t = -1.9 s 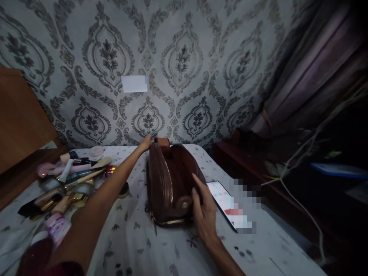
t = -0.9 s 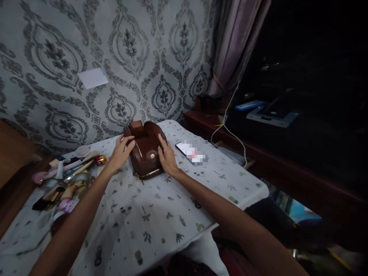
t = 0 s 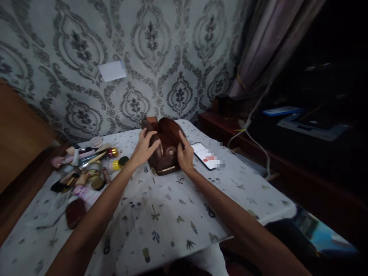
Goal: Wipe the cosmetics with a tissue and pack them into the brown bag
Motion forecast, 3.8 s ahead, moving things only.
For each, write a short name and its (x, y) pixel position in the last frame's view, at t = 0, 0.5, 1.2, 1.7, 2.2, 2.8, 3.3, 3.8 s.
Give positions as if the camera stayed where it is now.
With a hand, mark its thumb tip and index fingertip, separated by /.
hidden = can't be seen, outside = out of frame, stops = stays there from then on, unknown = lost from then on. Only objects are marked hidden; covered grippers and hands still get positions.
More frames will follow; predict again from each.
shiny magenta and gold jar: (113, 153) (113, 153) (113, 153) (120, 150) (124, 150) stops
left hand: (159, 140)/(158, 133) (126, 175)/(127, 162) (90, 164)/(90, 156) (105, 155)/(106, 151) (99, 153)/(102, 149) (55, 212)/(57, 207) (62, 173)/(70, 166) (85, 159)/(77, 155)
right hand: (182, 143)/(179, 130) (178, 145)/(176, 135) (119, 165)/(117, 154) (117, 156)/(120, 147) (120, 153)/(122, 146) (100, 169)/(96, 166) (100, 181)/(100, 180) (104, 176)/(103, 165)

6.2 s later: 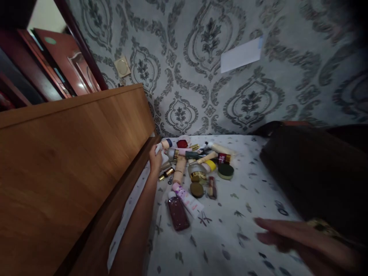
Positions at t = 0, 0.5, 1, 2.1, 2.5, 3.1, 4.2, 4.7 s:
red jar with rose-gold lid: (182, 143) hidden hidden (223, 193) (226, 200) (238, 216) (222, 213) (244, 216)
white tissue: (159, 148) hidden hidden (266, 230) (232, 213) (265, 225) (261, 226) (292, 237)
left hand: (162, 148)/(164, 145) (188, 142)/(184, 139) (190, 143)/(184, 138) (269, 217)/(260, 218) (238, 198)/(230, 185) (280, 241)/(271, 212) (281, 243)/(267, 215) (278, 242)/(311, 242)

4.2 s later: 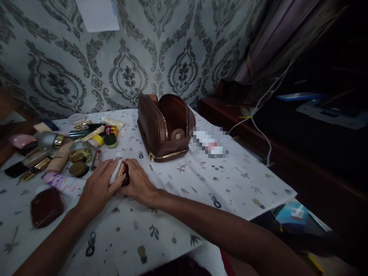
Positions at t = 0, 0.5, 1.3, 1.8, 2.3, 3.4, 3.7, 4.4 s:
red jar with rose-gold lid: (124, 174) (129, 169) (120, 174) (128, 172) (119, 169) (113, 170) (114, 169) (120, 166)
white tissue: (116, 169) (123, 167) (111, 171) (116, 169) (104, 167) (101, 173) (101, 172) (106, 165)
left hand: (124, 174)/(123, 160) (118, 174)/(130, 164) (124, 177)/(122, 167) (122, 175)/(127, 172) (108, 165)/(101, 176) (123, 178)/(112, 171) (122, 176)/(112, 170) (122, 175)/(115, 160)
right hand: (117, 186)/(119, 166) (116, 179)/(119, 165) (120, 187)/(119, 157) (117, 185)/(125, 150) (114, 177)/(117, 164) (113, 172)/(113, 159) (113, 175)/(113, 159) (119, 168)/(118, 157)

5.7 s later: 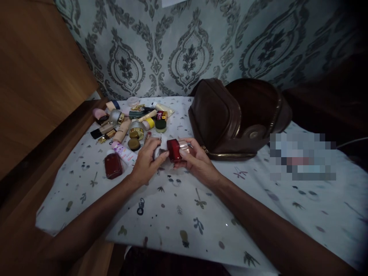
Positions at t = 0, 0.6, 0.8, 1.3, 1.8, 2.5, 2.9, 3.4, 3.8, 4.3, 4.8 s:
red jar with rose-gold lid: (178, 150) (178, 156) (178, 155) (175, 154) (171, 154) (173, 152) (173, 153) (173, 151) (175, 154) (173, 153) (179, 151)
white tissue: (162, 145) (171, 146) (172, 149) (162, 152) (160, 153) (163, 149) (167, 149) (166, 144) (169, 149) (167, 146) (171, 148)
left hand: (168, 150)/(166, 148) (176, 164)/(178, 146) (174, 160)/(179, 151) (168, 152)/(173, 141) (172, 162)/(174, 142) (169, 155)/(168, 145) (169, 158)/(173, 146) (164, 152)/(171, 143) (170, 159)/(175, 146) (168, 156)/(173, 143) (169, 158)/(177, 148)
right hand: (180, 150)/(180, 141) (182, 146)/(176, 140) (182, 145)/(177, 143) (180, 147)/(177, 149) (176, 146)/(175, 154) (173, 153)/(174, 142) (176, 148)/(177, 148) (173, 154)/(177, 140) (178, 146)/(180, 152) (174, 153)/(176, 142) (181, 142)/(183, 150)

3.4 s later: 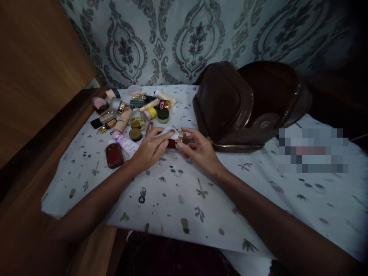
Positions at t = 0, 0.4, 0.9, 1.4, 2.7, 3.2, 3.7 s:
white tissue: (169, 133) (172, 138) (169, 135) (174, 138) (164, 139) (157, 160) (159, 152)
left hand: (166, 141)/(174, 132) (172, 149)/(178, 136) (170, 146)/(176, 133) (172, 148)/(180, 138) (174, 149)/(174, 127) (175, 137)/(178, 133) (173, 137)/(169, 135)
right hand: (176, 143)/(180, 129) (181, 135)/(182, 143) (177, 142)/(179, 132) (185, 131)/(186, 140) (188, 134)/(182, 132) (175, 149)/(185, 123) (175, 147)/(183, 133)

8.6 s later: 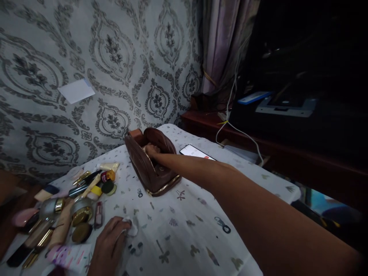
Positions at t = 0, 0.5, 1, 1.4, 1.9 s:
white tissue: (131, 227) (130, 227) (130, 229) (129, 227) (120, 233)
left hand: (122, 231)/(129, 228) (122, 231)/(130, 228) (123, 230)/(130, 229) (121, 230)/(130, 229) (111, 234)/(121, 231)

